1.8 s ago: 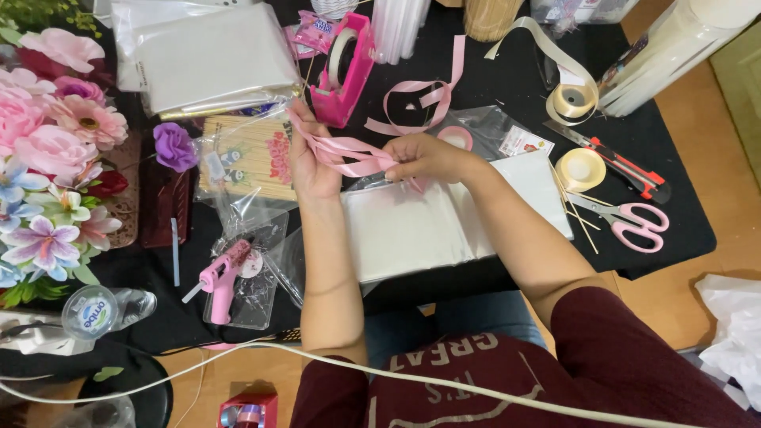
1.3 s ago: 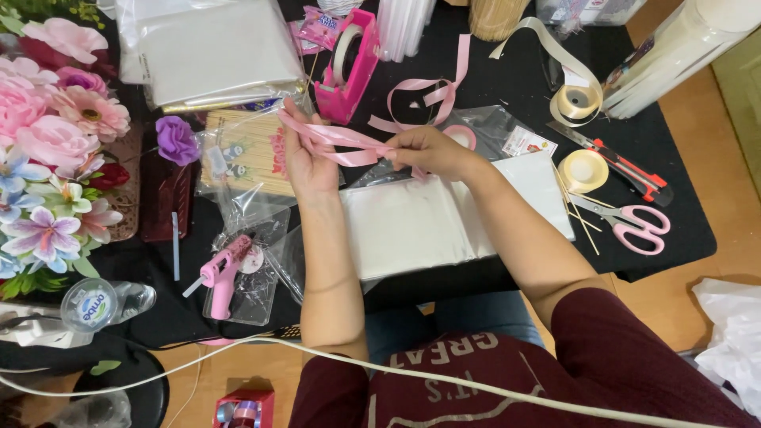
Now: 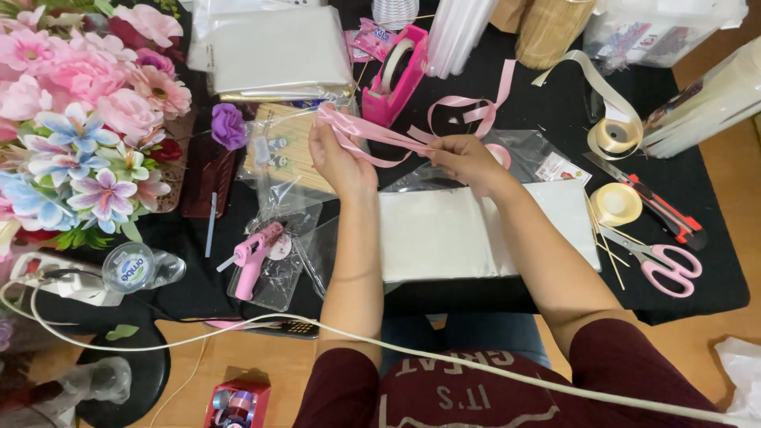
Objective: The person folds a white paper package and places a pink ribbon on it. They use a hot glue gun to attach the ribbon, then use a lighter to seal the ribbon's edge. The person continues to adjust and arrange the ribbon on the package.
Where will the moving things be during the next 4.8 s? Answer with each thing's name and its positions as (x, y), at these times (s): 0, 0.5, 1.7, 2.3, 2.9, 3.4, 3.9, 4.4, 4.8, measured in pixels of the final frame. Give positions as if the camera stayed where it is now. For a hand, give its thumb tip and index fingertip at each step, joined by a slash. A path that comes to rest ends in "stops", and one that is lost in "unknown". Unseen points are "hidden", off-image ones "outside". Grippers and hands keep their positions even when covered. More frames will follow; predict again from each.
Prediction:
long pink satin ribbon: (378, 134) (378, 136) (375, 138) (375, 136) (377, 132) (384, 126) (432, 121) (448, 155) (463, 150)
short pink satin ribbon: (357, 145) (353, 146) (355, 146) (352, 148) (344, 149) (340, 147) (357, 117) stops
left hand: (317, 121)/(320, 121) (318, 120)/(320, 122) (319, 123)/(317, 123) (318, 123)/(310, 118) (307, 125)/(301, 122) (296, 127)/(293, 124) (389, 122)/(346, 85) (450, 147)/(456, 138) (449, 138)/(452, 134)
right hand: (433, 156)/(426, 156) (426, 156)/(420, 156) (422, 159)/(418, 162) (425, 155)/(417, 158) (438, 147)/(431, 146) (459, 130)/(450, 126) (479, 110)/(469, 107) (467, 145)/(454, 142) (474, 134)/(459, 130)

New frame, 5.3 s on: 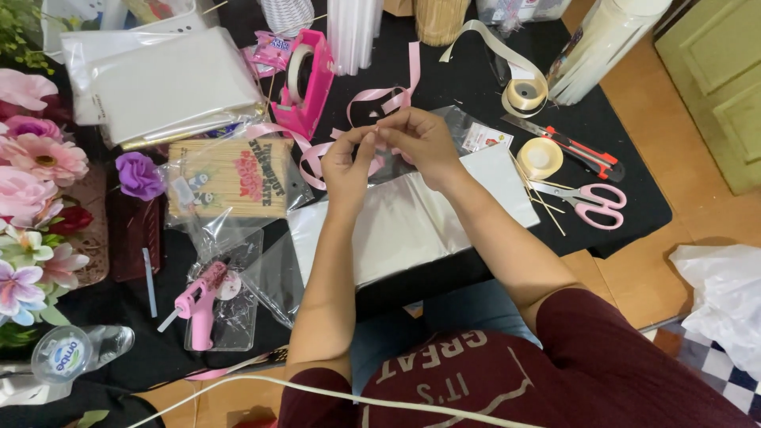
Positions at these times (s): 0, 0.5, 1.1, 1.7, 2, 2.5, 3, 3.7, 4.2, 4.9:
long pink satin ribbon: (371, 152) (374, 147) (366, 151) (368, 154) (368, 154) (375, 153) (340, 139) (342, 139) (341, 141) (359, 140)
red and black utility lighter: (572, 145) (572, 145) (569, 128) (439, 165) (441, 163) (445, 164) (424, 165) (430, 169) (439, 171) (565, 135)
left hand: (376, 135)/(379, 131) (367, 130)/(363, 123) (360, 132)/(359, 125) (366, 133)/(362, 127) (372, 133)/(368, 128) (386, 139)/(381, 131) (401, 149)/(395, 139) (402, 155)/(399, 156) (405, 156)/(403, 157) (355, 133)/(358, 129)
right hand: (380, 131)/(378, 124) (507, 119)/(505, 107) (586, 154)/(590, 124) (468, 176)/(447, 160) (468, 173)/(448, 158) (472, 172)/(452, 158) (443, 186)/(427, 167) (452, 181)/(439, 172) (463, 186)/(449, 174) (578, 158)/(579, 133)

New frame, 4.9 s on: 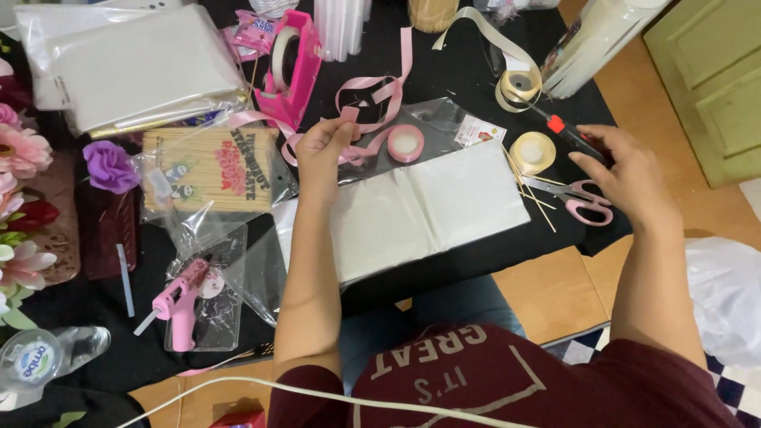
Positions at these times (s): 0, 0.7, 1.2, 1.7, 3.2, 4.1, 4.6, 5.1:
long pink satin ribbon: (352, 133) (353, 127) (336, 140) (311, 140) (372, 118) (381, 113) (467, 39) (452, 55)
curled pink satin ribbon: (378, 89) (378, 89) (378, 89) (378, 89) (378, 89) (378, 89) (378, 89) (354, 97)
red and black utility lighter: (566, 132) (539, 127) (547, 139) stops
left hand: (348, 126)/(351, 121) (360, 125)/(355, 121) (287, 113)/(288, 96) (260, 119)/(272, 101) (360, 131)/(380, 142) (388, 159)/(397, 132) (328, 126)/(330, 124) (358, 151)/(354, 132)
right hand: (577, 156)/(579, 130) (539, 137)/(544, 111) (370, 134)/(367, 129) (331, 137)/(324, 111) (373, 105)/(377, 52) (385, 84)/(397, 48) (488, 35)/(512, 18) (478, 41)/(493, 27)

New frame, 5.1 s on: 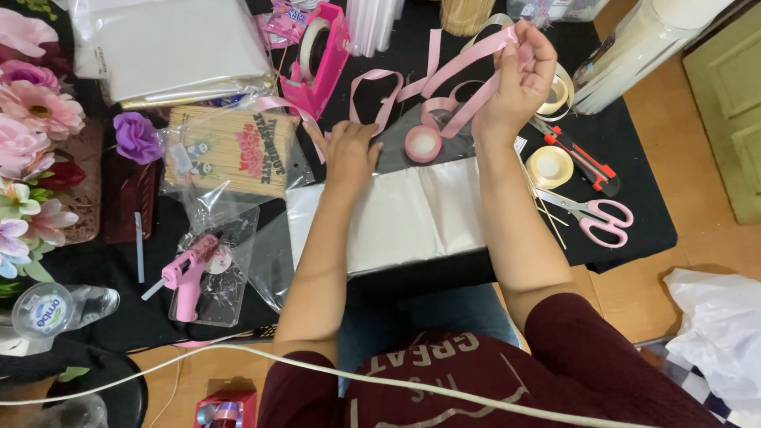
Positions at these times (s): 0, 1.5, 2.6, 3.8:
long pink satin ribbon: (485, 57) (440, 77) (423, 86) (371, 8)
curled pink satin ribbon: (383, 90) (393, 88) (395, 118) (421, 72)
left hand: (379, 146)/(377, 127) (401, 105)/(410, 89) (449, 68)/(459, 28) outside
right hand: (513, 45)/(530, 33) (459, 66)/(471, 20) (411, 105)/(400, 96) (530, 36)/(525, 13)

